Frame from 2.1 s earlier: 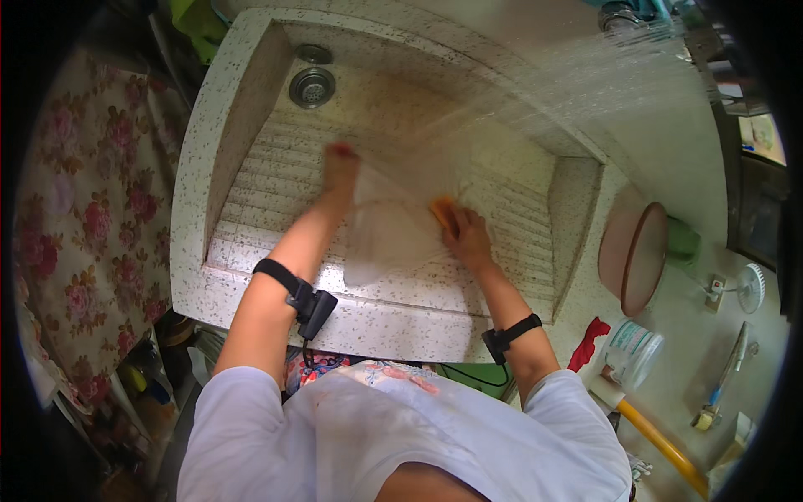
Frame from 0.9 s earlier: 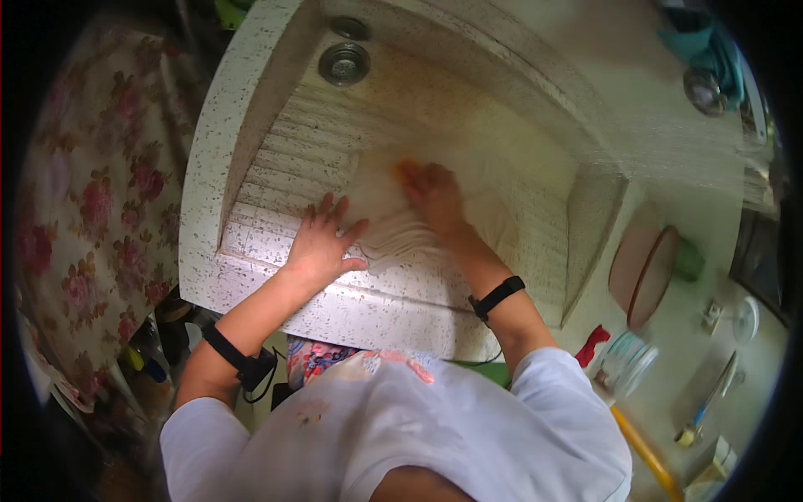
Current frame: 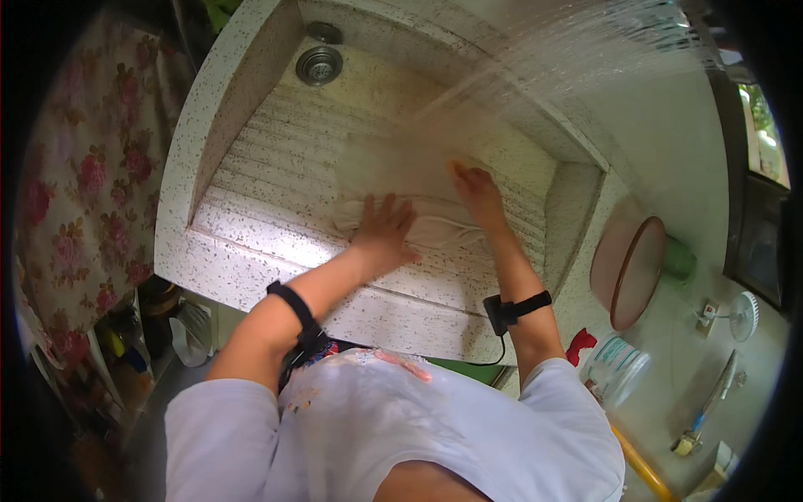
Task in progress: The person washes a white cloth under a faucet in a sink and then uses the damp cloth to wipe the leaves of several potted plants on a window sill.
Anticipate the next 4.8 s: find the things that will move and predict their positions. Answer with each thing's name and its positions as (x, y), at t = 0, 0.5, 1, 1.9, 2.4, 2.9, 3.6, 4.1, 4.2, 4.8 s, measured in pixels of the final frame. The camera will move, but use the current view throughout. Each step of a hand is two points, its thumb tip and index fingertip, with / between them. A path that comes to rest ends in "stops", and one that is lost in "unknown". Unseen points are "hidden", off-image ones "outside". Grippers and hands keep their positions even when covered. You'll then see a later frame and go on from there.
white cloth: (414, 195) (408, 186) (395, 192) (399, 203) (386, 197) (384, 198) (387, 198) (444, 133) (457, 127) (487, 130)
orange scrub brush: (458, 169) (400, 203) (414, 149) (453, 185) (457, 149) (414, 157) (534, 188) stops
left hand: (424, 249)/(419, 203) (418, 273)/(412, 228) (417, 275)/(412, 229) (380, 194)/(364, 158) (343, 210)/(317, 163) (338, 211)/(315, 168) (334, 187)/(318, 142) (429, 150)/(424, 79) (457, 147)/(453, 75) (398, 166)/(400, 151)
right hand: (459, 183)/(460, 171) (402, 184)/(407, 179) (408, 166)/(418, 170) (449, 183)/(455, 179) (414, 153)/(416, 139) (386, 172)/(388, 164) (459, 200)/(463, 181) (477, 108)/(480, 111) (452, 104)/(454, 105) (595, 100)/(585, 103)

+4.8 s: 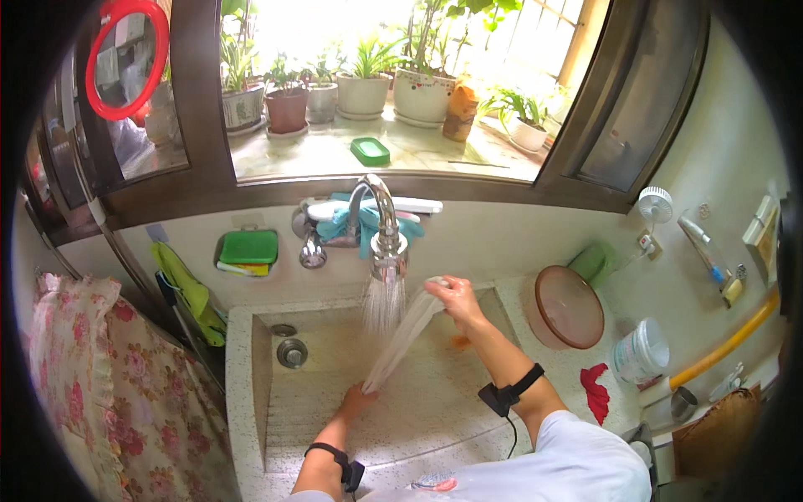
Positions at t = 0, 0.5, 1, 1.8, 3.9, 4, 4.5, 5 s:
white cloth: (404, 336) (378, 382) (370, 398) (370, 352) (373, 360) (370, 369) (367, 366) (400, 359)
left hand: (377, 390)/(373, 380) (379, 371)/(389, 369) (348, 359)/(366, 368) (363, 334)/(367, 335) (388, 362)/(388, 366) (389, 372)/(384, 377) (346, 346)/(352, 349) (415, 365)/(418, 352)
right hand: (427, 282)/(428, 284) (383, 381)/(378, 378) (391, 401)/(386, 398) (386, 251)/(375, 257) (359, 340)/(359, 338) (354, 355)/(357, 351) (361, 358)/(360, 346) (388, 335)/(371, 337)

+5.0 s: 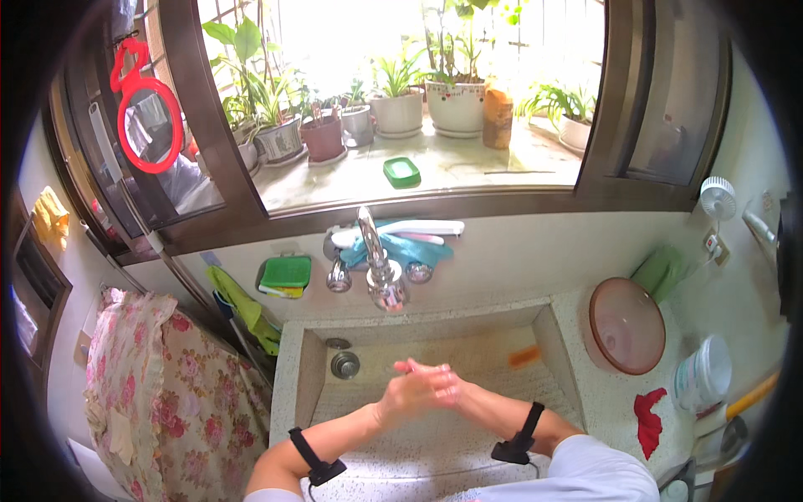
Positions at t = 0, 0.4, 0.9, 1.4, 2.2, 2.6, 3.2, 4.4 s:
white cloth: (427, 380) (424, 378) (421, 376) (419, 375) (433, 385) (418, 362) (400, 369) (384, 411)
left hand: (438, 388)/(440, 375) (447, 420)/(451, 414) (438, 427)/(440, 418) (428, 393)/(413, 385) (450, 388)/(451, 387) (433, 368)/(429, 368) (413, 385)/(404, 377) (388, 430)/(376, 413)
right hand: (421, 355)/(403, 357) (398, 379)/(395, 389) (407, 393)/(408, 399) (418, 345)/(415, 351) (408, 350)/(400, 357) (401, 339)/(398, 340) (423, 359)/(419, 357) (294, 290)/(284, 236)

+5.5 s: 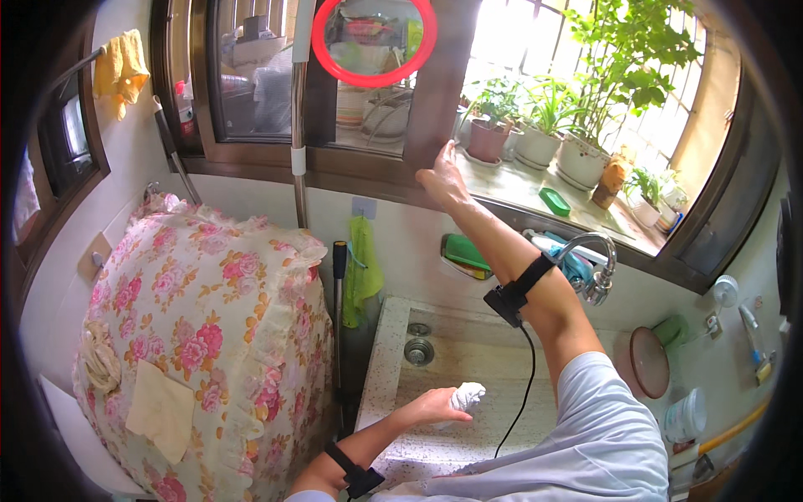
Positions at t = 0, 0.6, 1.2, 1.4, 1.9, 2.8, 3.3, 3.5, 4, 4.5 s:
white cloth: (468, 397) (437, 392) (521, 418) (537, 412) (597, 451) (549, 469) (488, 469) (517, 469) (551, 478) (512, 483)
brown-framed sliding window: (376, 82) (268, 85) (307, 115) stops
left hand: (470, 416)/(465, 395) (441, 412)/(432, 394) (516, 405)/(519, 409) (508, 379)/(515, 373) (599, 441)/(590, 437) (544, 442)/(540, 441) (486, 476)/(484, 471) (525, 462)/(514, 458) (501, 476)/(498, 468) (513, 437)/(510, 431)
right hand: (418, 171)/(456, 140) (351, 179)/(369, 146) (545, 411)/(544, 386) (567, 434)/(570, 407) (598, 447)/(592, 436) (585, 458)/(573, 457) (597, 453)/(602, 441) (549, 479)/(559, 459) (590, 465)/(593, 460) outside

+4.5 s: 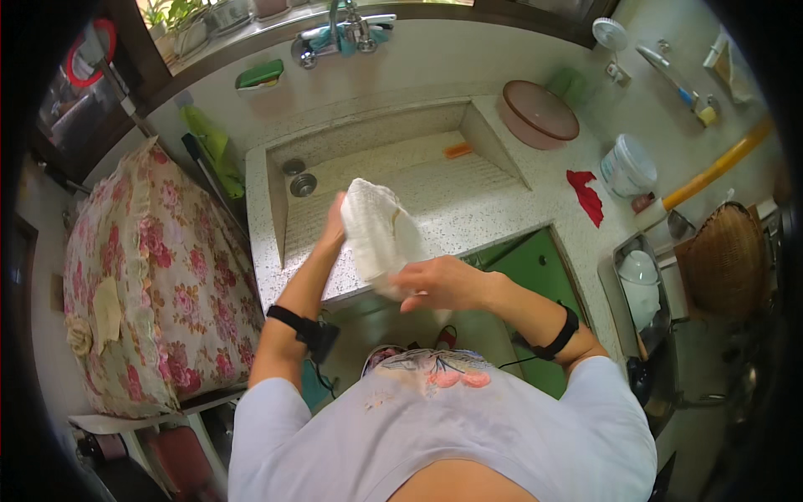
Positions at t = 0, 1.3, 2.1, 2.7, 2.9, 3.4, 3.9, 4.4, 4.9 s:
white cloth: (380, 236) (400, 224) (689, 87) outside (420, 8) (422, 2) (401, 12) (407, 35) (415, 35)
left hand: (367, 193)/(366, 191) (418, 196)/(426, 203) (326, 260)/(323, 257) (333, 292)/(324, 279) (340, 296)/(330, 285) (342, 292)/(329, 279) (320, 235)/(311, 236) (193, 234)/(197, 271) (248, 41)/(249, 35)
right hand: (411, 300)/(397, 282) (422, 190)/(409, 187) (707, 45)/(701, 42) (444, 12)/(435, 1) (416, 18)/(397, 6) (417, 16)/(392, 6) (398, 20)/(384, 18) (406, 39)/(399, 39) (407, 41)/(405, 40)

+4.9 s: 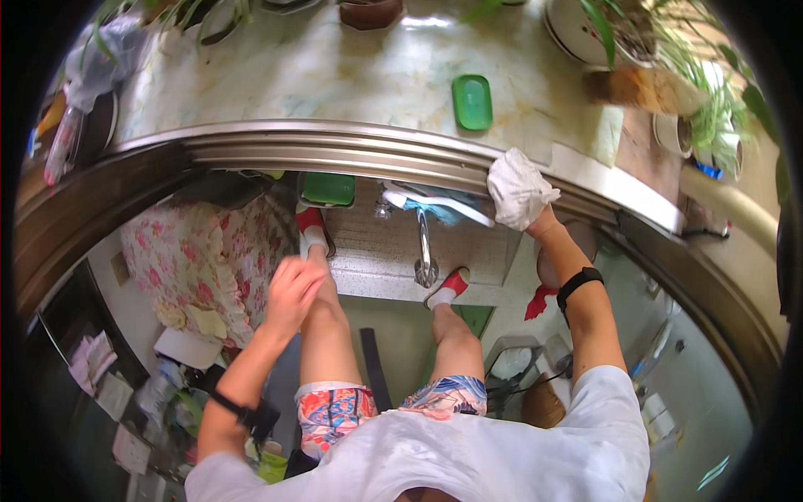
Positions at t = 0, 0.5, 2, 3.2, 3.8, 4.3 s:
white cloth: (519, 190) (529, 327) (495, 397) (236, 132) (413, 132) (596, 209)
left hand: (320, 278)/(320, 269) (455, 164)/(459, 161) (549, 318)/(544, 317) (242, 355)/(243, 350) (254, 336)/(255, 329) (265, 332)/(266, 327)
right hand: (505, 194)/(508, 180) (529, 333)/(538, 328) (495, 399)/(497, 397) (210, 164)/(204, 153) (402, 164)/(397, 158) (648, 222)/(648, 207)

